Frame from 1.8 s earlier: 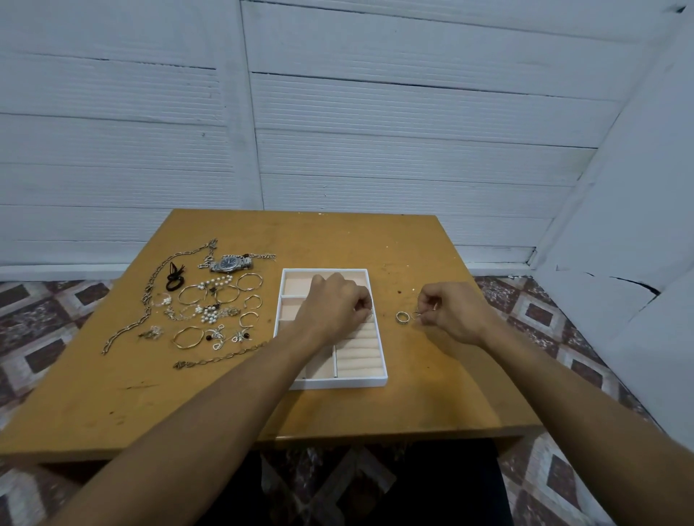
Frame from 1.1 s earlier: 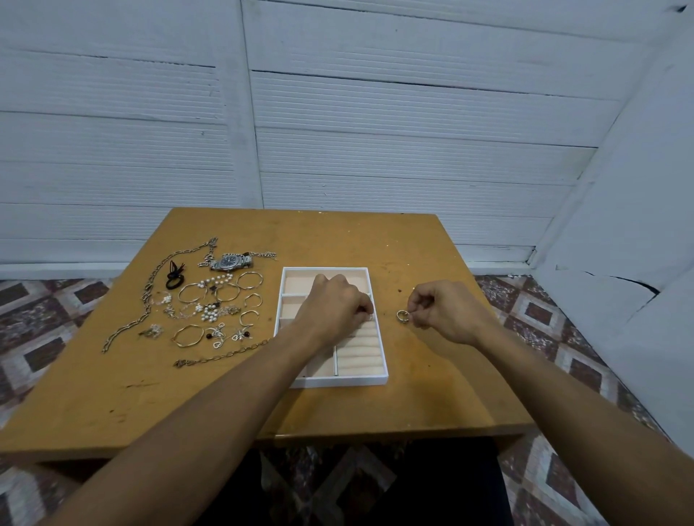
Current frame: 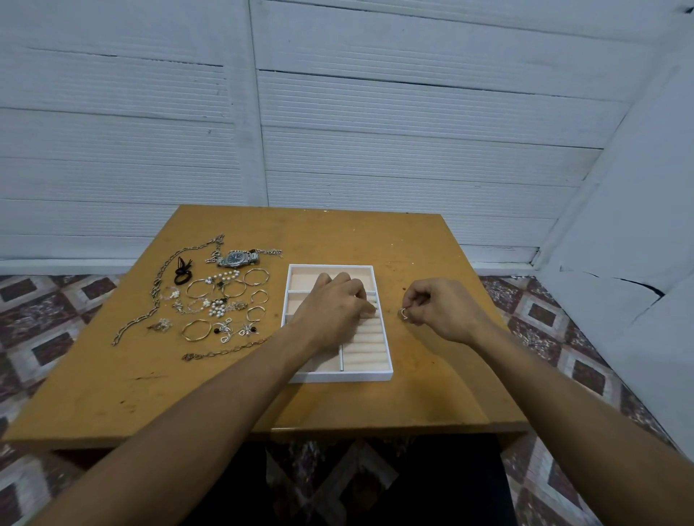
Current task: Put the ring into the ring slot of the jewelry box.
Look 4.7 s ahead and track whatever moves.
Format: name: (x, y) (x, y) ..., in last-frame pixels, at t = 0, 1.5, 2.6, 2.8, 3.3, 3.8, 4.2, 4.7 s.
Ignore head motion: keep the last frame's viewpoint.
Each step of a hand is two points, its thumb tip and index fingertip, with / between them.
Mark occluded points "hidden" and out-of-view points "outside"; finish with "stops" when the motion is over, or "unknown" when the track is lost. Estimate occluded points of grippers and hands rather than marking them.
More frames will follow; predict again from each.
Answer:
thin gold ring: (403, 310) (345, 319) hidden hidden hidden hidden hidden hidden
thin gold ring: hidden hidden (462, 308) (461, 307) (460, 312) (460, 309) (406, 309) (392, 318)
thin gold ring: hidden hidden hidden hidden hidden (415, 293) (367, 306) (362, 320)
left hand: (360, 308)/(376, 309) (324, 301)/(332, 295) (430, 311)/(421, 303) (431, 310)/(420, 300) (431, 309)/(418, 297) (420, 284)/(409, 280) (368, 297)/(361, 298) (367, 312)/(361, 310)
right hand: (406, 313)/(406, 313) (359, 320)/(340, 318) (469, 308)/(461, 297) (464, 304)/(460, 297) (459, 307)/(462, 305) (463, 305)/(462, 303) (411, 308)/(410, 305) (398, 317)/(392, 313)

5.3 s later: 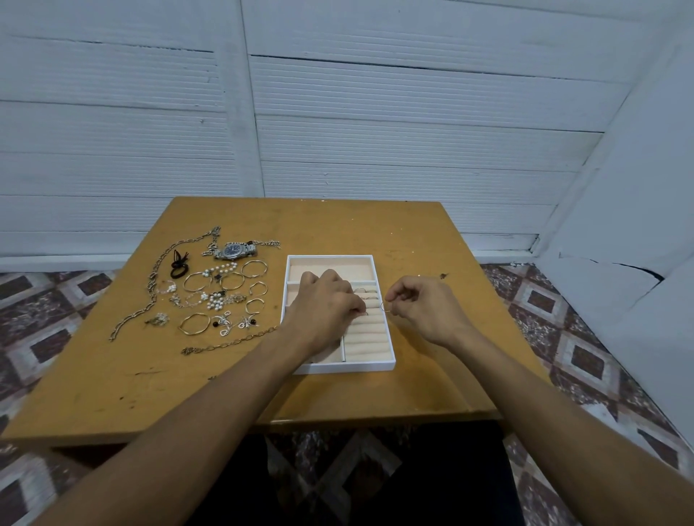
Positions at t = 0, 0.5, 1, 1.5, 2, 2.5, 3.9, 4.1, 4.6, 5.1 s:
large shiny silver ring: (441, 300) (441, 300) (441, 300) (441, 300) (441, 300) (442, 299) (403, 304) stops
thin gold ring: (388, 309) (371, 309) (374, 312) hidden hidden hidden (373, 311) stops
left hand: (363, 303)/(368, 302) (346, 310)/(362, 307) (340, 307)/(352, 297) (361, 297)/(369, 283) (416, 297)/(414, 287) (416, 303)/(412, 296) (356, 314)/(351, 315) (353, 320)/(346, 322) (331, 330)/(340, 324) (324, 335)/(337, 334)
right hand: (397, 307)/(388, 305) (381, 306)/(372, 308) (380, 310)/(370, 311) (387, 311)/(370, 307) (452, 293)/(447, 283) (437, 296)/(444, 293) (404, 306)/(406, 300) (404, 307)/(405, 300) (407, 310)/(405, 303) (401, 309)/(404, 304)

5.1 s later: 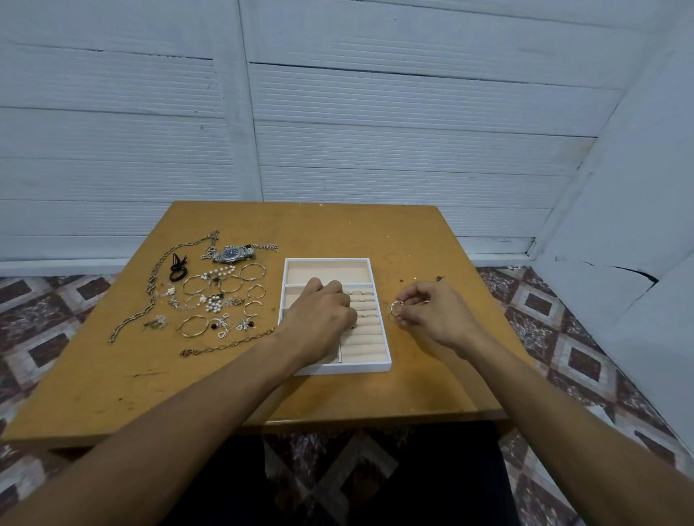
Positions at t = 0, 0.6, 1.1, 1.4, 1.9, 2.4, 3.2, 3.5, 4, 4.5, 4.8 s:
large shiny silver ring: (397, 308) (393, 309) (387, 305) (381, 308) (370, 315) (363, 321) (369, 322) stops
left hand: (321, 336)/(333, 335) (336, 328)/(340, 328) (346, 324)/(339, 325) (343, 322)/(340, 321) (329, 304)/(334, 299) (329, 304)/(335, 297) (346, 299)/(352, 294) (383, 293)/(385, 287) (422, 292)/(414, 287) (432, 291)/(421, 284) (438, 293)/(430, 286)
right hand: (397, 310)/(399, 305) (395, 310)/(396, 305) (397, 306)/(391, 301) (392, 309)/(381, 304) (373, 308)/(369, 306) (370, 324)/(367, 321) (378, 315)/(371, 300) (428, 293)/(421, 280) (434, 291)/(435, 293) (436, 294)/(438, 294) (443, 294)/(446, 294)

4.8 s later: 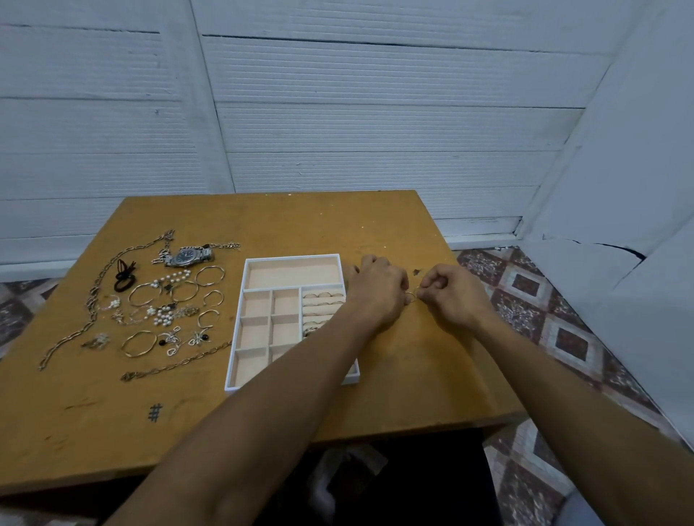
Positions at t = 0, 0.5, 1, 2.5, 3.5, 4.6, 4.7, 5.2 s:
thin silver ring: (413, 293) (425, 294) (402, 299) (339, 338) stops
thin silver ring: hidden (410, 297) (351, 300) (297, 313) (299, 325) (314, 337) stops
left hand: (413, 291)/(406, 282) (412, 291)/(409, 287) (355, 293)/(348, 288) (292, 312)/(294, 312) (300, 322)/(290, 320) (313, 333)/(311, 330) (313, 335)/(312, 333) (314, 330)/(319, 324)
right hand: (419, 291)/(422, 291) (426, 293)/(431, 292) (403, 297)/(407, 297) (341, 332)/(337, 332) (348, 345)/(339, 339) (366, 328)/(347, 330) (367, 328)/(347, 329) (370, 324)/(352, 328)

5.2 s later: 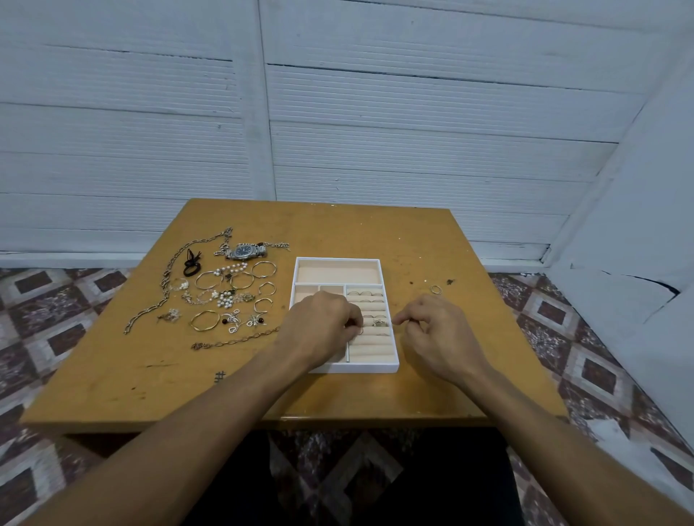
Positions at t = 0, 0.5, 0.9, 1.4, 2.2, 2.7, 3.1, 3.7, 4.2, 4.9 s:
thin metal band ring: hidden hidden hidden hidden hidden (436, 291) (441, 293) (447, 295) (449, 297) (401, 305)
small silver ring: (435, 290) (435, 290) (435, 290) (435, 290) (435, 290) (435, 290) (436, 288) (437, 289) (429, 286) (363, 303)
left hand: (360, 321)/(363, 317) (354, 331)/(368, 323) (351, 327)/(372, 313) (405, 292)/(403, 279) (434, 281)/(427, 279) (434, 284)/(428, 277) (434, 281)/(435, 278) (439, 288)/(434, 283) (430, 283)/(424, 277) (362, 299)/(360, 296)
right hand: (411, 320)/(394, 323) (414, 319)/(394, 322) (420, 313)/(402, 315) (449, 298)/(444, 285) (436, 287)/(436, 285) (434, 289)/(438, 289) (441, 290)/(442, 293) (448, 290)/(452, 295) (451, 291)/(454, 289) (416, 304)/(407, 305)

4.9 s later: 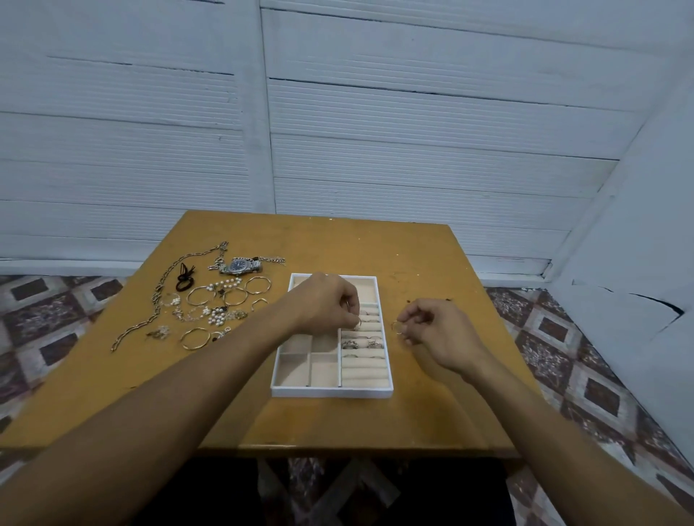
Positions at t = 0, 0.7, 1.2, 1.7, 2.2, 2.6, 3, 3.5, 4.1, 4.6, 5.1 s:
thin metal band ring: (397, 326) (375, 361) stops
small silver ring: (357, 325) (339, 332) (339, 328) (341, 332) (347, 350) (349, 358) (350, 365) (351, 368) hidden hidden hidden
left hand: (356, 320)/(355, 317) (338, 326)/(339, 328) (327, 318)/(338, 323) (343, 320)/(348, 316) (351, 343)/(350, 339) (350, 347)/(352, 344) (351, 353)/(353, 351) (353, 355)/(357, 351) (355, 380)/(351, 365) (353, 382)/(351, 361) (338, 362)/(344, 342)
right hand: (412, 326)/(402, 327) (384, 352)/(371, 358) (379, 357)/(370, 359) (381, 357)/(371, 359) (382, 358)/(370, 353) (385, 361)/(368, 358) (393, 358)/(370, 348) (400, 350)/(379, 344) (394, 348)/(376, 346) (386, 341)/(370, 333) (374, 331)/(358, 327)

